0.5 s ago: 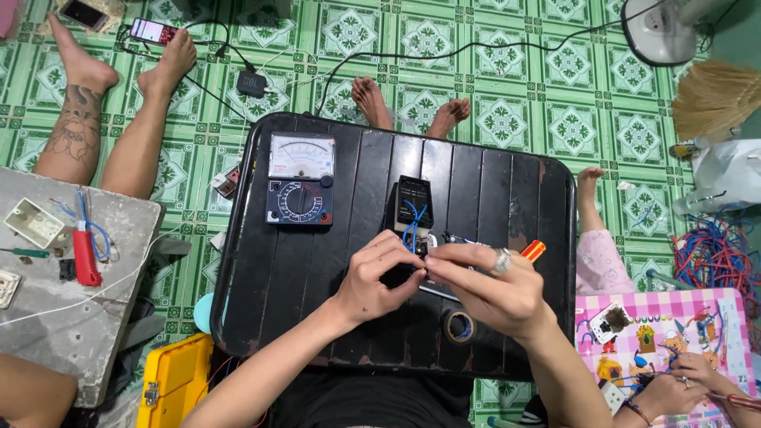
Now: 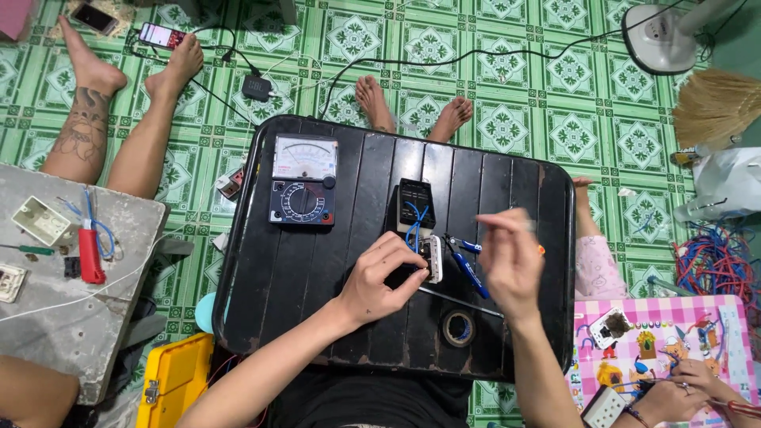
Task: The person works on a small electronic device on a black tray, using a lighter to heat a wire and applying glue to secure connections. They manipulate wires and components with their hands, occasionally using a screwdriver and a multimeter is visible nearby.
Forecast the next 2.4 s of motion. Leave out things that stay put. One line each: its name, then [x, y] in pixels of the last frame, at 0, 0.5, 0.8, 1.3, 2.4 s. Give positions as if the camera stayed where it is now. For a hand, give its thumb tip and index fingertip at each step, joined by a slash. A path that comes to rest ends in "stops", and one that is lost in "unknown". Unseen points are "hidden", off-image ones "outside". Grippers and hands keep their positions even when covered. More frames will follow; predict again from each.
white electrical socket with blue wires and black box: [428, 254] [423, 263] [418, 272] [421, 272] [432, 246]
left hand: [425, 266]/[426, 266] [400, 245]/[399, 246] [398, 238]/[398, 239] [397, 238]/[397, 238] [398, 241]/[404, 240]
right hand: [497, 234]/[476, 216] [419, 285]/[427, 238] [414, 289]/[419, 252] [417, 288]/[421, 247] [445, 264]/[451, 217]

